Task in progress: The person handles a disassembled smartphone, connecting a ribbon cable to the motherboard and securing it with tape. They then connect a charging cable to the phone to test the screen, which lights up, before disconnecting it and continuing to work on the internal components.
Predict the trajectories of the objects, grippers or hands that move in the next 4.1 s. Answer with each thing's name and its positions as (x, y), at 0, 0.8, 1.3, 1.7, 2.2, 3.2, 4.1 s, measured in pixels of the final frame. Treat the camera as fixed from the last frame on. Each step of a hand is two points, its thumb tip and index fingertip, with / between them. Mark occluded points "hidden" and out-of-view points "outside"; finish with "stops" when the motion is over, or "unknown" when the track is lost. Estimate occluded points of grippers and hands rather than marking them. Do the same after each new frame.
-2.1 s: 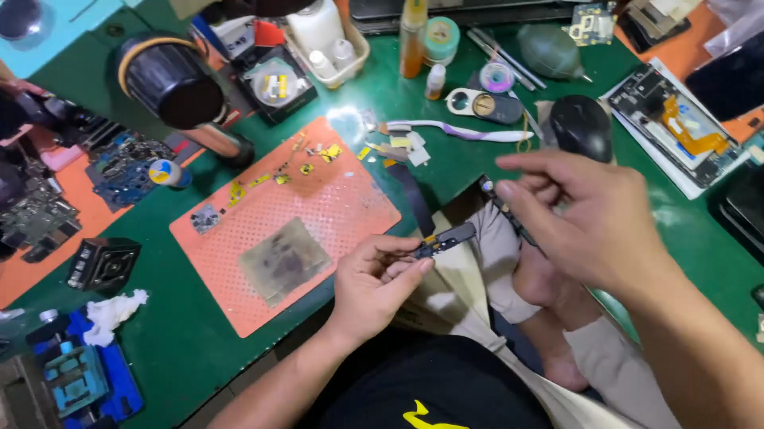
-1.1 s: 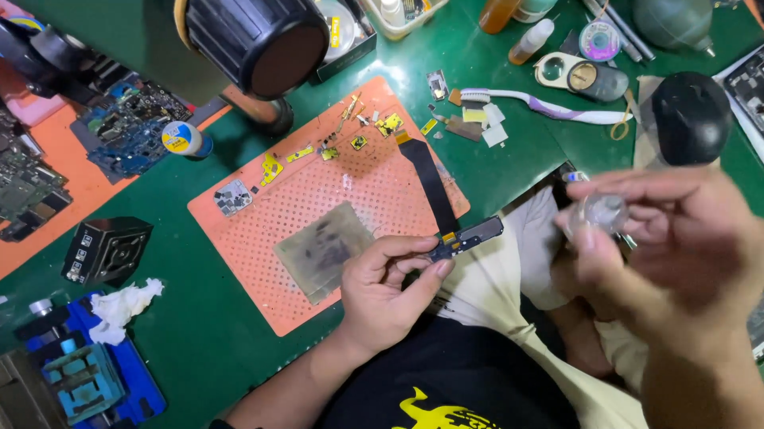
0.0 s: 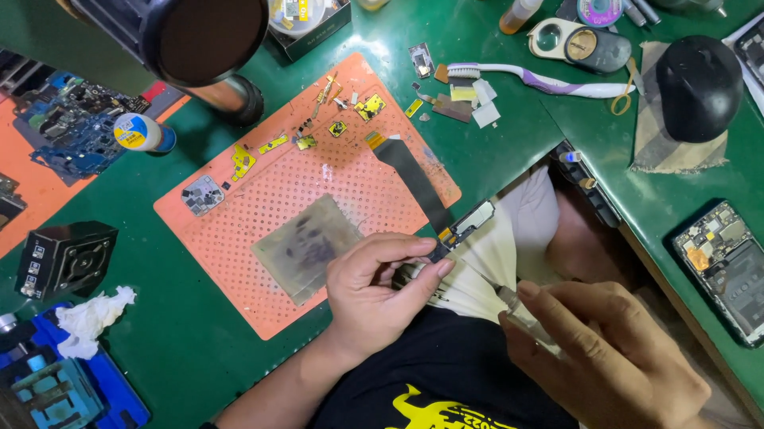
black ribbon flex cable: (417, 182) (401, 187) (404, 188) (403, 186) (413, 186) (722, 371) outside
small black phone speaker module: (464, 228) (461, 226) (463, 228) (462, 228) (469, 232) (571, 300) (699, 381)
small clear needle-tip bottle: (530, 319) (530, 323) (549, 315) (547, 309) (559, 119) outside hidden
left hand: (446, 265)/(427, 248) (448, 267)/(428, 252) (447, 267)/(425, 250) (448, 269)/(426, 252) (448, 274)/(427, 255) (614, 326)/(623, 303) outside
right hand: (508, 312)/(522, 295) (508, 309)/(517, 299) (516, 313)/(541, 292) (516, 307)/(537, 285) (551, 136)/(599, 83) (672, 378)/(722, 296) outside

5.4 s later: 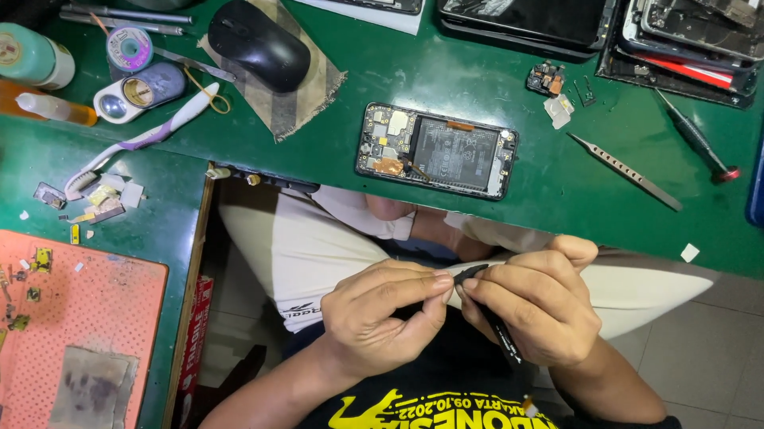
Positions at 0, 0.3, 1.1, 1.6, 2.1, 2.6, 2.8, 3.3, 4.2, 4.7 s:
black ribbon flex cable: (503, 337) (502, 338) (722, 276) (694, 265) (656, 256) (621, 248) (607, 245) (511, 268) (533, 246) (532, 249)
small black phone speaker module: (466, 274) (460, 279) (564, 213) (612, 174) stops
left hand: (446, 284)/(444, 280) (448, 279)/(445, 268) (607, 193)/(624, 182) (492, 205)/(505, 118) (465, 196)/(483, 100) (461, 179)/(479, 107) (468, 167)/(477, 103) (488, 192)/(501, 175) (526, 253)/(533, 249) (532, 256)/(541, 249)
right hand: (462, 294)/(468, 283) (462, 299)/(471, 286) (654, 257)/(683, 250) (631, 251)/(648, 244) (553, 225)/(569, 216) (599, 187)/(614, 194) (582, 194)/(601, 204) (555, 244)/(547, 236) (540, 258)/(538, 249) (543, 273)/(536, 262)

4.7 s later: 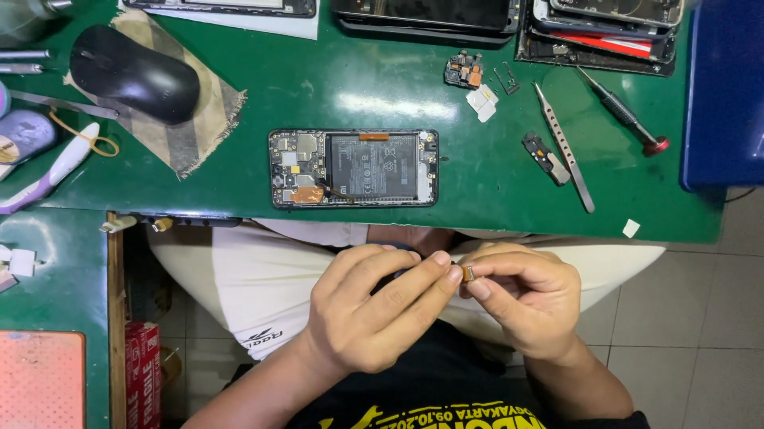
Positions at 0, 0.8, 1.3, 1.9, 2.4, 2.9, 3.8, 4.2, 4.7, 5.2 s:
black ribbon flex cable: (454, 267) (447, 271) (451, 277) (452, 278) (449, 280) (450, 278) (456, 276) (420, 290) (436, 268) (365, 279)
left hand: (444, 284)/(455, 273) (443, 279)/(445, 266) (441, 284)/(450, 276) (442, 283)/(451, 275) (434, 282)/(445, 277) (439, 278)/(448, 275) (446, 278)/(454, 276) (448, 280)/(450, 273) (433, 277)/(437, 267) (403, 265)/(404, 251)
right hand: (473, 286)/(466, 274) (456, 271)/(460, 265) (457, 274)/(461, 273) (458, 271)/(462, 275) (452, 274)/(458, 276) (452, 263)/(455, 272) (459, 265)/(467, 270) (458, 267)/(469, 269) (509, 266)/(507, 296) (516, 230)/(499, 263)

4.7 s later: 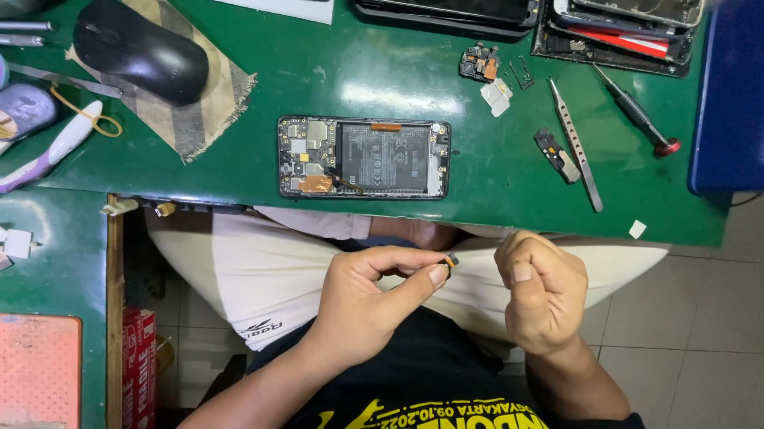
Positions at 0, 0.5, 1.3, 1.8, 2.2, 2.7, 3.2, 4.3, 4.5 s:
black ribbon flex cable: (444, 262) (373, 270) (356, 208) (361, 176) (441, 172) hidden hidden hidden hidden
perforated metal tweezers: (575, 144) (575, 144) (575, 144) (575, 144) (581, 123) (614, 155) (628, 165) (662, 152) (660, 158)
left hand: (442, 271)/(445, 262) (412, 258)/(414, 244) (370, 224)/(377, 214) (375, 185)/(386, 179) (444, 185)/(446, 174) (539, 162)/(534, 139) (618, 158)/(607, 135) (631, 146)/(606, 139) (630, 154)/(597, 142)
right hand: (520, 262)/(515, 292) (528, 226)/(507, 259) (386, 177)/(392, 179) (588, 145)/(593, 139) (577, 129)/(586, 130) (605, 158)/(605, 140) (622, 160)/(631, 159) (644, 161)/(642, 152) (644, 168)/(638, 156)

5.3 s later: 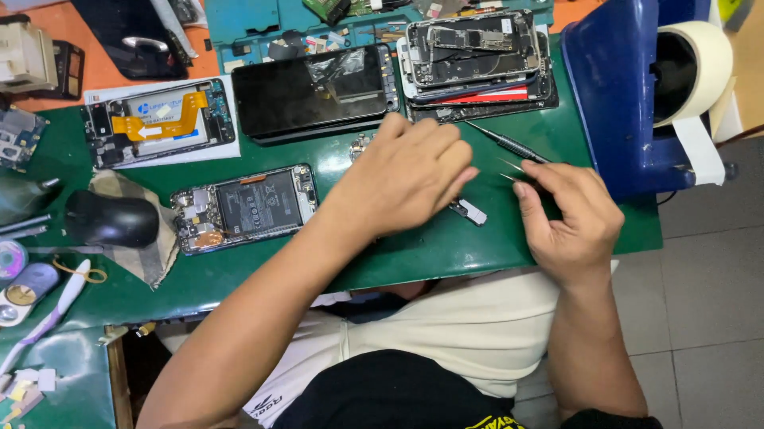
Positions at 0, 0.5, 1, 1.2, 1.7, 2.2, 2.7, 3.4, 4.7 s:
black ribbon flex cable: hidden hidden (330, 238) (330, 238) (330, 238) (330, 238) hidden hidden (371, 236)
perforated metal tweezers: (525, 179) (486, 180) (487, 187) (479, 191) stops
silver craft knife: (25, 222) (25, 222) (25, 222) (25, 222) (25, 222) (25, 222) (25, 222) (5, 230) (442, 226)
left hand: (477, 170)/(448, 170) (369, 201)/(355, 202) (329, 322)/(337, 306) (287, 323)/(296, 327) (101, 309)/(62, 302) (78, 309)/(53, 301) (98, 321)/(60, 306) (116, 325)/(75, 305) (352, 237)/(357, 237)
right hand: (522, 179)/(526, 167) (508, 177)/(509, 167) (537, 190)/(523, 189) (455, 278)/(456, 270) (369, 283)/(371, 285) (244, 314)/(239, 318) (9, 227)/(26, 219) outside (394, 227)/(383, 229)

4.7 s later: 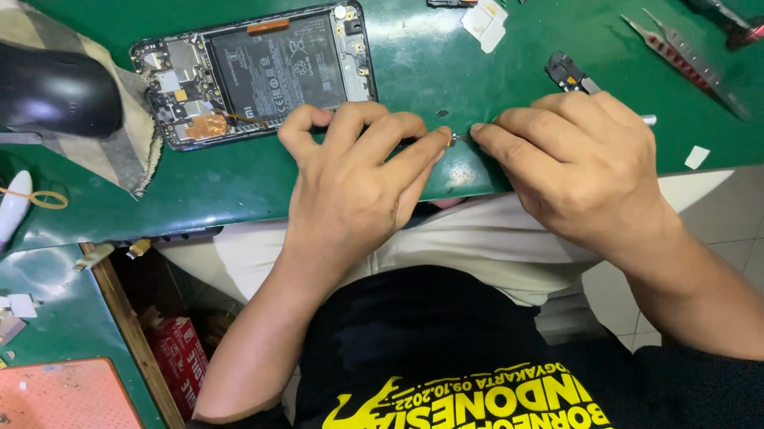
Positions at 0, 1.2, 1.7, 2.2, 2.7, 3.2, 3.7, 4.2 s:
black ribbon flex cable: (446, 138) (395, 144) stops
silver craft knife: (561, 127) (550, 129) (551, 132) (554, 131) (554, 132) (560, 146) (545, 161) (543, 162)
left hand: (438, 140)/(444, 141) (459, 193)/(445, 151) stops
right hand: (505, 127)/(479, 129) (486, 142)/(473, 137) (486, 137)/(474, 132) (485, 144)/(475, 136) (488, 140)/(474, 134) (512, 143)/(489, 137) (496, 163)/(476, 143) (498, 161)/(478, 141)

